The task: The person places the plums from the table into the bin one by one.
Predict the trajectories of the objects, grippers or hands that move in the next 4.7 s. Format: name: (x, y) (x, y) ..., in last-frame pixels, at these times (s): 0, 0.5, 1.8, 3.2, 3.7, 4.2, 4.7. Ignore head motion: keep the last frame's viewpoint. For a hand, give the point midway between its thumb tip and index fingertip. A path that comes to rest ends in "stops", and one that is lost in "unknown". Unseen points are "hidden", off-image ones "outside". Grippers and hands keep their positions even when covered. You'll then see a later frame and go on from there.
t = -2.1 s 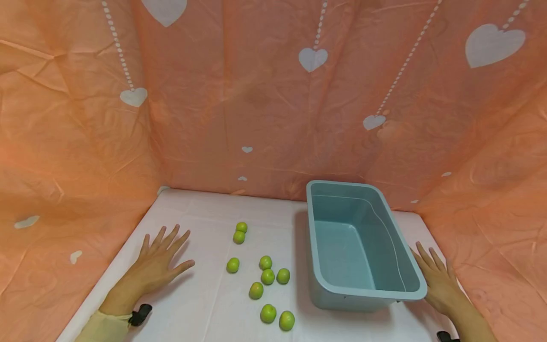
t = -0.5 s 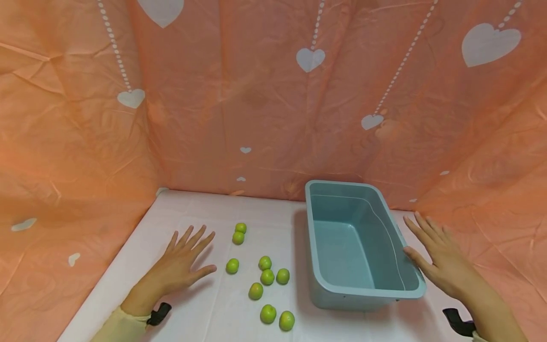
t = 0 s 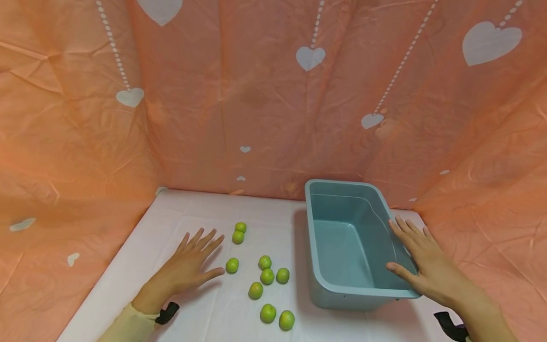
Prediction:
green plum: (232, 265) (232, 265) (233, 266) (254, 244) (273, 232) (296, 224) (318, 226)
left hand: (220, 254) (227, 258) (229, 268) (250, 246) (270, 235) (292, 228) (313, 229)
right hand: (385, 244) (386, 254) stops

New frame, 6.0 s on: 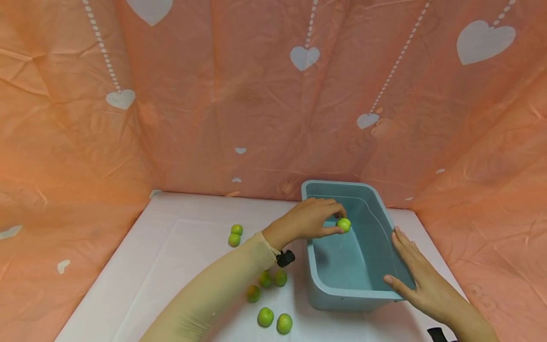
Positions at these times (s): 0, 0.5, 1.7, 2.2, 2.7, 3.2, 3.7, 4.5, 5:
green plum: (344, 225) (347, 230) (345, 240) (343, 242) (333, 254) stops
left hand: (341, 229) (344, 233) (343, 242) (340, 244) (342, 242) (341, 228) (325, 216) (271, 212) (247, 226)

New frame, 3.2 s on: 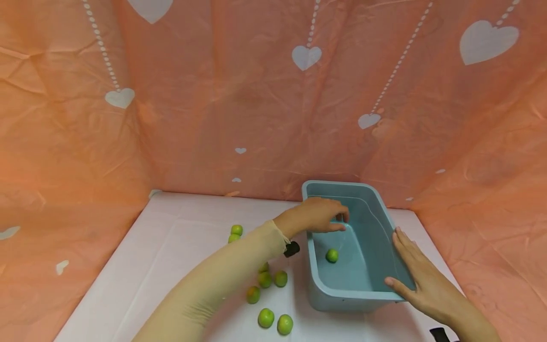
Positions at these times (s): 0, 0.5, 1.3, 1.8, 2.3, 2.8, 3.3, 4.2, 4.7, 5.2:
green plum: (233, 238) (233, 238) (233, 238) (233, 238) (233, 238) (235, 241) (235, 242) (239, 241) (248, 231) (258, 221)
left hand: (342, 228) (326, 216) (272, 212) (247, 227) (235, 238) (233, 241) (232, 243) (236, 242) (245, 233) (255, 224)

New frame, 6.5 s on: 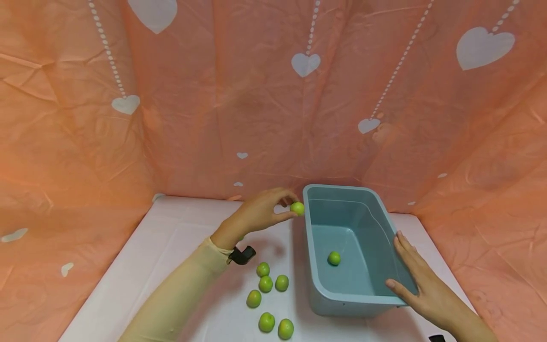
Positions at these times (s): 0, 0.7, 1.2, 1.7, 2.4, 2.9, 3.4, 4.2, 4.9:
green plum: (297, 209) (323, 218) (335, 225) (342, 235) (350, 243) (348, 252) (353, 252) (350, 253) (362, 276)
left hand: (294, 212) (319, 220) (333, 229) (339, 238) (347, 246) (347, 254) (351, 255) (348, 256) (348, 244)

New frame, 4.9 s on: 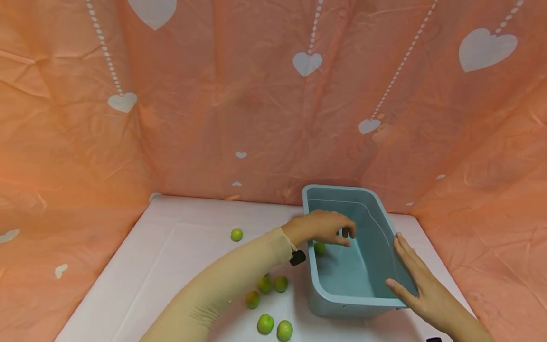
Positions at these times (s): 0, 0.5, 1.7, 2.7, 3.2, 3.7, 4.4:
green plum: (363, 278) (373, 297) stops
left hand: (348, 245) (336, 230) (277, 212) (240, 228) (235, 232) (235, 237) (235, 238)

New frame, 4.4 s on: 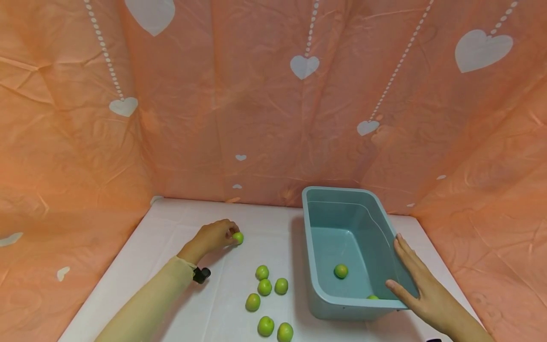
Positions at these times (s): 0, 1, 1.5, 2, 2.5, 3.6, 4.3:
green plum: (238, 237) (241, 236) (249, 230) (257, 223) (268, 218) (300, 211) (329, 218)
left hand: (235, 240) (238, 238) (245, 231) (254, 225) (266, 219) (298, 214) (325, 221)

